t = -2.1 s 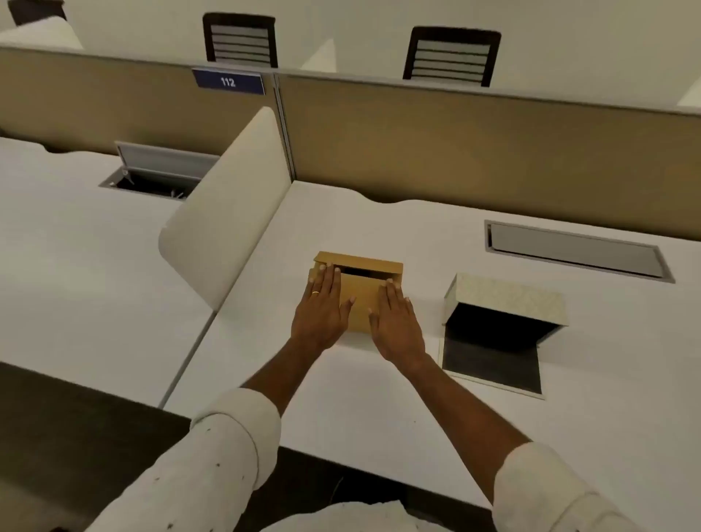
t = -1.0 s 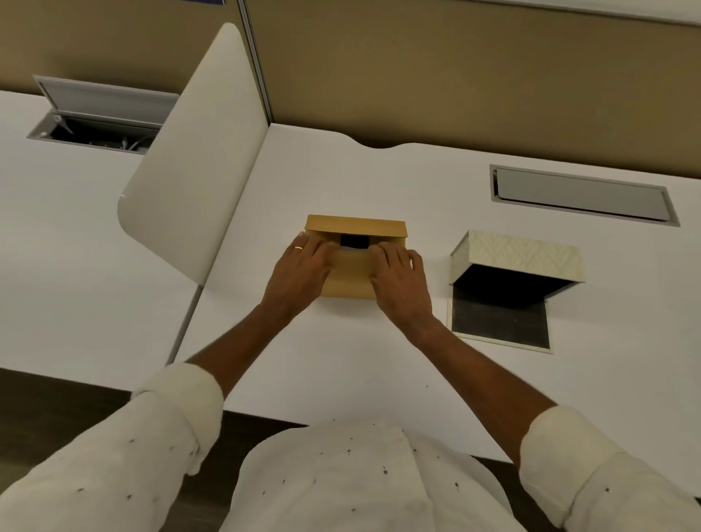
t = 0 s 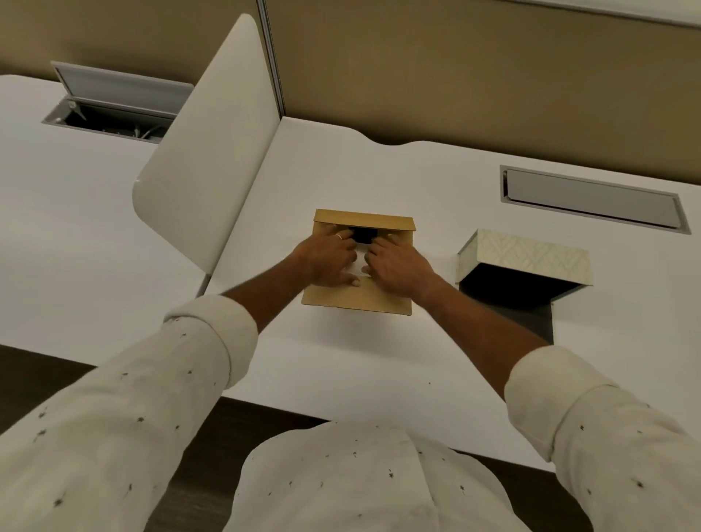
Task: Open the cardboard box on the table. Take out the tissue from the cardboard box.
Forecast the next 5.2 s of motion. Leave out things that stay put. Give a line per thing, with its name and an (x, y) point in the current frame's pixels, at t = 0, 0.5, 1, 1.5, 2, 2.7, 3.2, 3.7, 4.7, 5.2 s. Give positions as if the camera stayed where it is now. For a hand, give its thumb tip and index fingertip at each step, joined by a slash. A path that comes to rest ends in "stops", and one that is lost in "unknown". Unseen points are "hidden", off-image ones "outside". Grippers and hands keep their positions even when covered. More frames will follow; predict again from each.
brown cardboard box: (360, 259) (361, 244) (362, 244) (357, 260) (360, 257) (362, 250) (358, 258) (360, 255) (361, 227) (356, 248)
stack of white tissues: (359, 261) (359, 261) (359, 261) (359, 261) (359, 261) (361, 261) (356, 269) (353, 266) (362, 221) (363, 209)
left hand: (358, 279)/(347, 259) (328, 264)/(342, 200) (321, 275)/(347, 195) (324, 276)/(347, 208) (326, 272)/(346, 206) (356, 269)/(352, 248) (355, 273)/(354, 251) (351, 278)/(354, 251) (336, 229)/(344, 184) (333, 198)/(323, 177)
right hand: (363, 265)/(370, 260) (401, 250)/(404, 230) (393, 274)/(389, 202) (374, 268)/(387, 212) (375, 222)/(390, 210) (363, 269)/(374, 257) (361, 278)/(373, 269) (360, 275)/(365, 262) (388, 232)/(395, 190) (392, 207)/(408, 192)

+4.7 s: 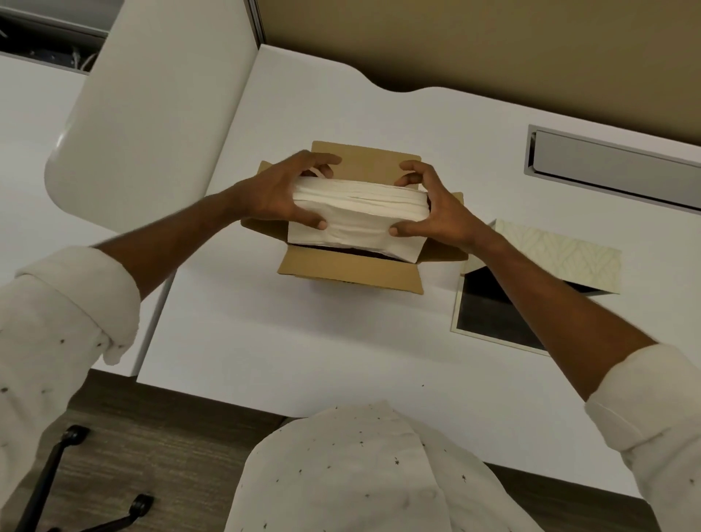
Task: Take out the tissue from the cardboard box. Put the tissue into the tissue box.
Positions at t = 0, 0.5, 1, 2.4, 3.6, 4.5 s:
brown cardboard box: (356, 225) (348, 252) stops
stack of white tissues: (358, 216) (359, 203) (358, 261) (535, 349) (539, 313) (541, 312)
left hand: (325, 224)/(337, 162) (321, 189)/(309, 153) (315, 234)/(291, 220) (494, 314)/(477, 304) (498, 288)/(477, 281) (494, 290)/(473, 279)
right hand: (389, 229)/(401, 171) (397, 201)/(417, 174) (399, 246)/(424, 241) (577, 350)/(563, 337) (573, 310)/(570, 303) (580, 312)/(575, 305)

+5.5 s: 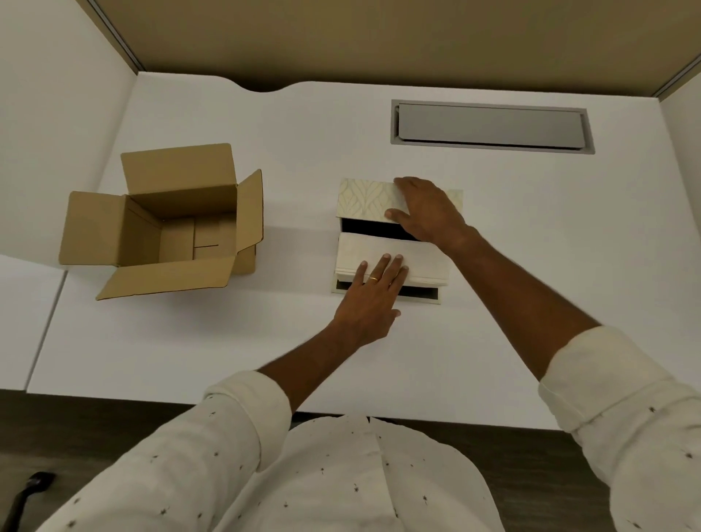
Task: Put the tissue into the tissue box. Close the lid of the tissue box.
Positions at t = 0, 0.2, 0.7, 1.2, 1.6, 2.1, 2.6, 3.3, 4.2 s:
stack of white tissues: (392, 259) (391, 261) (386, 275) (391, 272) stops
cream patterned tissue box: (394, 217) (397, 220) (398, 237) (395, 245) (393, 247) stops
left hand: (399, 310)/(402, 266) (397, 308)/(402, 264) (397, 314)/(400, 264) (381, 324)/(395, 294) (365, 289)/(356, 237) (359, 290)/(369, 228) (359, 292)/(369, 233) (362, 292)/(371, 234) (365, 288)/(370, 240)
right hand: (388, 211)/(400, 178) (388, 219)/(400, 184) (396, 246)/(398, 211) (412, 262)/(397, 231) (403, 277)/(400, 233) (400, 293)/(400, 235) (398, 296)/(401, 245) (398, 299)/(399, 243) (409, 291)/(400, 251)

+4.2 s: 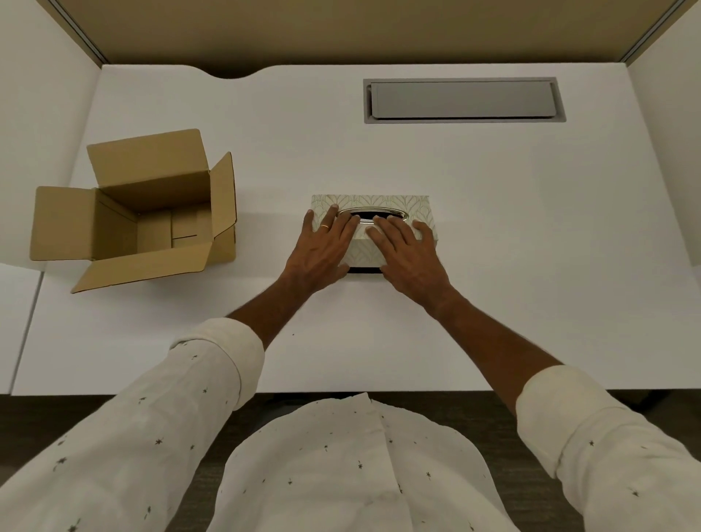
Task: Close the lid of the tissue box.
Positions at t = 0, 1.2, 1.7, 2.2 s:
left hand: (346, 267)/(348, 218) (338, 274)/(348, 233) (334, 270)/(330, 231) (343, 261)/(329, 221)
right hand: (390, 266)/(378, 227) (393, 272)/(385, 237) (406, 268)/(413, 237) (394, 264)/(411, 231)

